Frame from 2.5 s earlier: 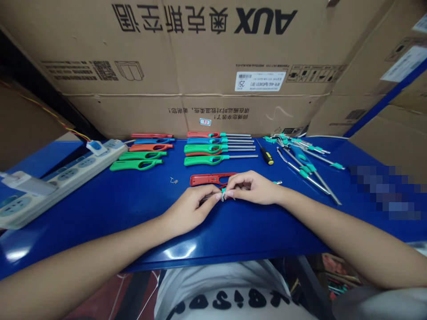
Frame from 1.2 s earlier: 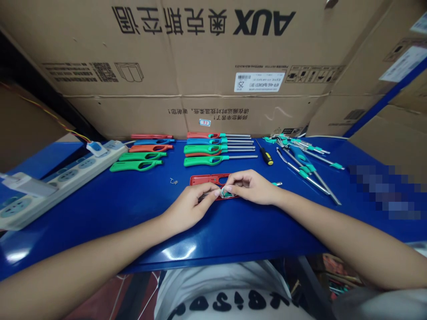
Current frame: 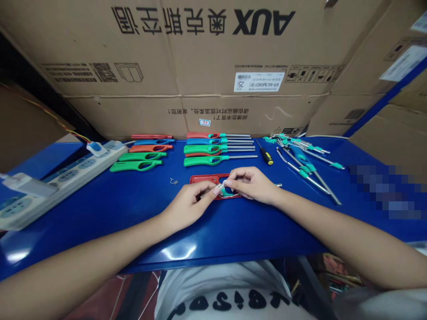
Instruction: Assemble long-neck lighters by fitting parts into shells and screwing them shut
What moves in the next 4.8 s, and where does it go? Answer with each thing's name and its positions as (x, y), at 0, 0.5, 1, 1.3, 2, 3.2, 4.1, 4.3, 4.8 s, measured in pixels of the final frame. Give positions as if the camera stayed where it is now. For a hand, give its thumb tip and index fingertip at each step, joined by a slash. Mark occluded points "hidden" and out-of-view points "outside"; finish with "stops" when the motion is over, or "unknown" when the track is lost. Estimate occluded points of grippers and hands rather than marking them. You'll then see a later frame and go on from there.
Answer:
small clear gas tank: (216, 190) (214, 192) (214, 189) (215, 189) (215, 187) (215, 186) (208, 194) (208, 196) (210, 192)
left hand: (222, 190)/(219, 199) (221, 192)/(222, 199) (219, 186)/(215, 201) (220, 190)/(223, 196) (219, 188)/(222, 193) (219, 186)/(222, 191) (214, 197)/(219, 193) stops
right hand: (223, 183)/(229, 187) (222, 188)/(228, 191) (223, 186)/(227, 189) (225, 185)/(230, 185) (224, 183)/(230, 186) (225, 181)/(228, 184) (233, 166)/(232, 170) (233, 166)/(232, 170) (230, 170)/(231, 173)

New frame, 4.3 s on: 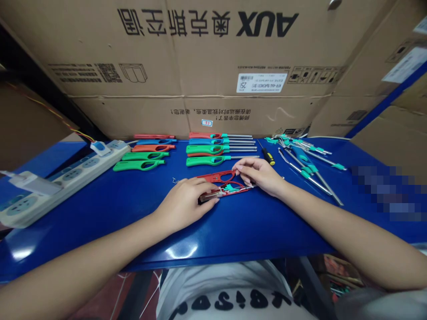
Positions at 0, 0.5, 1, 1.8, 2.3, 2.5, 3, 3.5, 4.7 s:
small clear gas tank: (210, 196) (212, 192) (211, 195) (217, 196) (216, 196) (217, 211) (222, 212) (213, 196) (213, 194)
metal lighter neck with teal collar: (282, 178) (281, 178) (281, 179) (281, 178) (280, 178) (279, 177) (279, 177) (280, 177) (272, 177)
left hand: (217, 199)/(220, 193) (216, 196)/(219, 194) (213, 198)/(216, 194) (217, 191)/(221, 189) (220, 200)/(217, 201) (218, 195)/(211, 203) (224, 219)/(215, 213) (214, 198)/(208, 199) (214, 196)/(218, 197)
right hand: (236, 166)/(234, 170) (233, 170)/(233, 173) (232, 173)/(231, 176) (231, 174)/(231, 177) (231, 176)/(230, 178) (231, 176)/(230, 179) (230, 176)/(230, 179) (231, 175)/(231, 178) (233, 196)/(219, 195)

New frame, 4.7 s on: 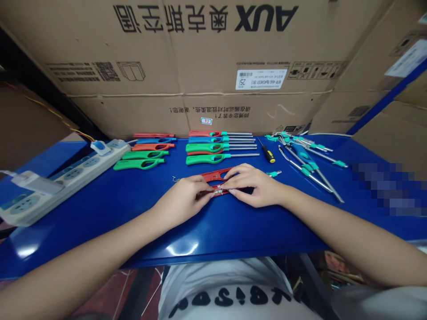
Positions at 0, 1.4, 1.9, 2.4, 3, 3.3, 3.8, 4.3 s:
red lighter shell cover: (213, 176) (213, 176) (213, 176) (213, 176) (213, 176) (213, 176) (219, 174) (223, 166)
metal lighter neck with teal collar: (272, 174) (250, 183) (250, 186) (249, 187) (247, 187) stops
left hand: (213, 194)/(218, 195) (217, 193)/(218, 189) (216, 197)/(231, 193) (214, 198)/(233, 194) (217, 198)/(230, 196) (216, 197)/(230, 195) (216, 197)/(229, 196) (214, 186)/(223, 175)
right hand: (232, 193)/(219, 192) (243, 188)/(240, 187) (241, 194)/(239, 193) (241, 192)/(237, 191) (239, 190)/(237, 191) (238, 188)/(234, 187) (239, 178)/(236, 178) (237, 167)/(239, 167)

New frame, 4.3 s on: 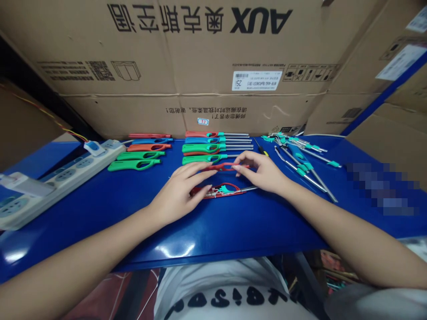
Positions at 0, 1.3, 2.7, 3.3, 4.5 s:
red lighter shell cover: (219, 167) (215, 190) (215, 188) (215, 177) (212, 182)
red lighter shell with teal trigger: (218, 191) (217, 194) (216, 190) (216, 181) (214, 186)
metal lighter neck with teal collar: (250, 188) (279, 181) (273, 174) hidden hidden
left hand: (210, 187)/(219, 176) (211, 199)/(216, 187) (212, 194)/(214, 191) (211, 188)/(212, 173) (211, 190)/(214, 181)
right hand: (234, 168)/(236, 168) (228, 199)/(223, 185) (229, 191)/(227, 188) (234, 177)/(239, 174) (233, 185)/(237, 180)

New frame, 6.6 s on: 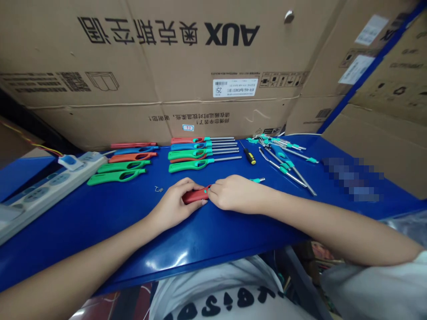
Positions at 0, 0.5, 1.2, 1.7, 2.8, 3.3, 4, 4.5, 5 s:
red lighter shell cover: (200, 194) (198, 195) (204, 187) (203, 194) (201, 194) (201, 194) (201, 195) (197, 180) (196, 183)
metal lighter neck with teal collar: (255, 180) (261, 185) (246, 187) (236, 188) (237, 187) (237, 187) (233, 187) stops
left hand: (207, 201)/(206, 193) (205, 200)/(208, 194) (209, 202)/(207, 190) (208, 202)/(207, 191) (197, 199)/(199, 193) (192, 203)/(196, 195) (194, 204)/(195, 197) (191, 188)/(192, 181) (193, 191)/(192, 182)
right hand: (218, 198)/(217, 198) (218, 198)/(216, 203) (218, 188)/(210, 186) (225, 195)/(220, 194) (230, 193)/(233, 194) (230, 194)/(231, 195) (230, 192)/(234, 195) (235, 186)/(231, 180) (234, 189)/(234, 188)

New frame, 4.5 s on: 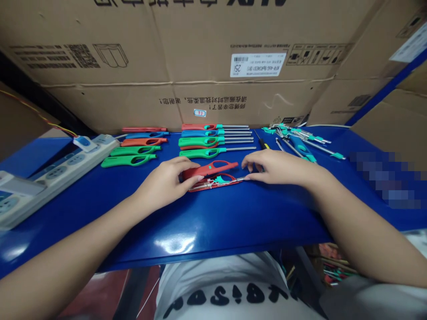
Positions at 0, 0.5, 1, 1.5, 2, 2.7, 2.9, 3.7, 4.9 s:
red lighter shell cover: (208, 169) (206, 171) (207, 171) (210, 168) (211, 181) (214, 180) (214, 178) (213, 185) (209, 170)
red lighter shell with teal trigger: (215, 184) (214, 184) (214, 184) (215, 184) (213, 186) (215, 183) (215, 180) (214, 188) (210, 173)
metal lighter neck with teal collar: (243, 179) (242, 179) (241, 181) (243, 179) hidden hidden hidden hidden (247, 158)
left hand: (202, 176)/(202, 169) (203, 179)/(202, 171) (204, 178)/(203, 171) (202, 176)/(204, 166) (206, 187)/(206, 179) (204, 186)/(207, 178) (208, 186)/(206, 183) (215, 192)/(213, 191) (207, 178)/(209, 175)
right hand: (247, 177)/(243, 171) (247, 180)/(246, 179) (244, 180)/(248, 182) (241, 177)/(247, 172) (242, 180)/(241, 178) (236, 184)/(243, 182) (235, 179)/(242, 178) (227, 175)/(230, 179) (258, 160)/(254, 157)

